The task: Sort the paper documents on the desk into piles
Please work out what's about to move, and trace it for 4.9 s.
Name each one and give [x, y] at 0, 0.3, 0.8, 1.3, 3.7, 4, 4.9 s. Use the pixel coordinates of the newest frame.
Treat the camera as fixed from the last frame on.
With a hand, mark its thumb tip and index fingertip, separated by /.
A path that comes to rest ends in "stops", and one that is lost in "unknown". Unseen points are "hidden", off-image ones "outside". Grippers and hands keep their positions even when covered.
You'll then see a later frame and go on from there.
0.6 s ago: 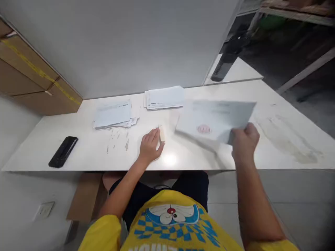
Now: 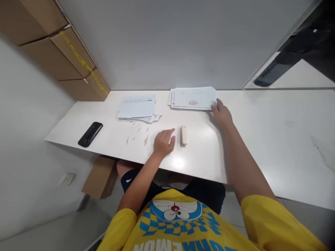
pale blue document with black logo: [137, 107] [135, 109] [183, 172] [191, 172] [234, 120] [195, 95] [194, 95]
pale blue document with oval red stamp: hidden hidden hidden hidden [139, 104] [139, 104] [177, 150]
left hand: [173, 135]/[174, 125] [146, 117]/[147, 119] [164, 139]/[166, 132] [154, 134]/[152, 124] [178, 145]/[186, 141] [177, 145]/[184, 142] [184, 187]/[187, 178]
right hand: [213, 105]/[216, 101] [219, 135]/[220, 128] [201, 169]/[202, 164] [210, 172]/[209, 168] [249, 125]/[253, 122] [209, 92]/[218, 85] [189, 152]/[184, 149]

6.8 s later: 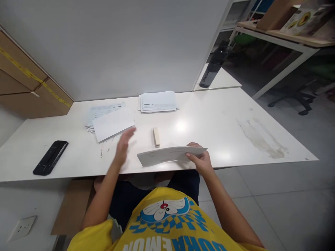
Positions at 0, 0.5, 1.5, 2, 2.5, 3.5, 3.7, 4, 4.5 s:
pale blue document with oval red stamp: [170, 155] [174, 168] hidden hidden [158, 103] stops
printed form with round red seal: [114, 123] [114, 123] [114, 123] [116, 127] [127, 132] [150, 144] [126, 154] [111, 172] [106, 176]
pale blue printed form: hidden hidden hidden [106, 114] [106, 114] [94, 140] [91, 146] [87, 166] hidden
left hand: [126, 137]/[129, 135] [131, 148]/[132, 145] [131, 140]/[129, 131] [100, 145]/[102, 132] [116, 143]/[118, 131] unknown

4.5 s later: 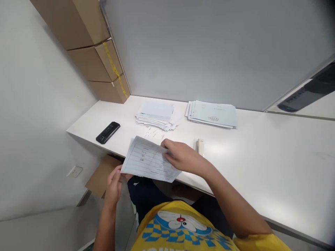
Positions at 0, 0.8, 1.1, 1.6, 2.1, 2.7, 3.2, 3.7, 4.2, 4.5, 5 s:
printed form with round red seal: [151, 160] [202, 158] [207, 157] [208, 180] [216, 180] [220, 175] [256, 140] [213, 110] stops
pale blue sheet with black logo: [157, 111] [157, 111] [157, 111] [157, 111] [157, 111] [157, 111] [157, 111] [157, 111] [155, 109] [155, 113] [167, 128]
cream stapler: [200, 148] [200, 148] [200, 148] [200, 148] [200, 148] [203, 141] [202, 145] stops
left hand: [121, 168]/[126, 163] [180, 155]/[180, 144] [180, 158]/[178, 148] [184, 154]/[186, 144] [191, 154]/[195, 151] [198, 153]/[207, 150] [186, 149]/[193, 139] [167, 177]/[170, 161] [161, 116]/[162, 113] [161, 127]/[165, 127] [169, 146]/[176, 143]
right hand: [166, 153]/[162, 150] [233, 165]/[237, 161] [231, 170]/[238, 167] [237, 186]/[232, 178] [247, 189]/[243, 181] [253, 185]/[248, 174] [284, 150]/[286, 141] [236, 115]/[244, 106] [205, 133]/[204, 125] [212, 138]/[200, 136] [206, 140]/[191, 140]

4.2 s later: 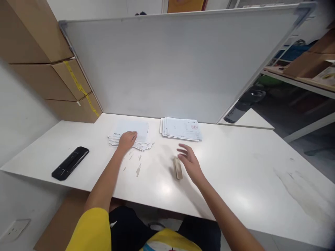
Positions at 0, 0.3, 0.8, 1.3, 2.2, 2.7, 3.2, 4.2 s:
pale blue sheet with black logo: [132, 130] [132, 135] [145, 151] [197, 182] hidden hidden hidden hidden
blank white sheets: hidden hidden [134, 131] [137, 132] [199, 197] [207, 201] [213, 213] [216, 199]
left hand: [138, 137]/[139, 134] [139, 150]/[144, 148] [149, 172]/[155, 167] [138, 147]/[141, 140] [194, 238]/[200, 214] [165, 195]/[159, 180] [168, 174]/[169, 169] [184, 182]/[187, 172]
right hand: [180, 155]/[179, 146] [187, 162]/[177, 159] [182, 163]/[169, 164] [211, 188]/[207, 185] [203, 204]/[196, 195] [219, 206]/[216, 201] [228, 214]/[223, 205] [229, 200]/[224, 191]

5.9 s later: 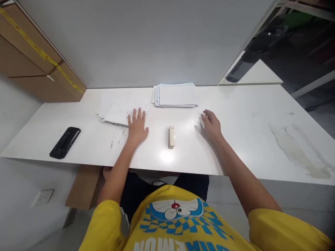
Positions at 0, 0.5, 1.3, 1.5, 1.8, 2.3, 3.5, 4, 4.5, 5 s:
white sheets with black markings: [125, 113] [152, 138] [189, 139] [209, 135] [281, 128] [177, 154] hidden hidden hidden hidden
white sheet with printed table: hidden hidden [156, 157] [162, 155] [166, 142] [183, 134] hidden hidden hidden hidden
white sheet with red print: hidden [122, 106] [122, 106] [122, 106] [122, 106] [122, 106] [126, 115] [164, 111] [168, 96] hidden
bunch of white papers: hidden hidden hidden hidden hidden hidden hidden [116, 109] [118, 111] [158, 100]
left hand: [148, 128]/[145, 114] [158, 162]/[166, 151] [143, 146]/[145, 148] [145, 144]/[145, 145] [141, 139]/[141, 137] [136, 151]/[143, 141] [127, 126]/[130, 118] [145, 129]/[146, 118] [130, 122]/[134, 117] [151, 115]/[158, 108]
right hand: [201, 119]/[202, 113] [170, 145]/[167, 145] [210, 152]/[207, 147] [222, 153]/[225, 143] [229, 148]/[231, 144] [200, 151]/[200, 150] unknown

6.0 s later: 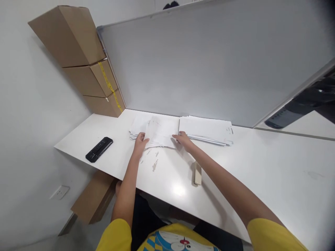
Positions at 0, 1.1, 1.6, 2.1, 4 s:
bunch of white papers: [162, 132] [208, 127] [208, 127] [205, 128] [205, 128]
left hand: [149, 139]/[147, 135] [192, 135]/[187, 123] [182, 135]/[182, 124] [136, 130]/[135, 127] [140, 131]/[136, 128]

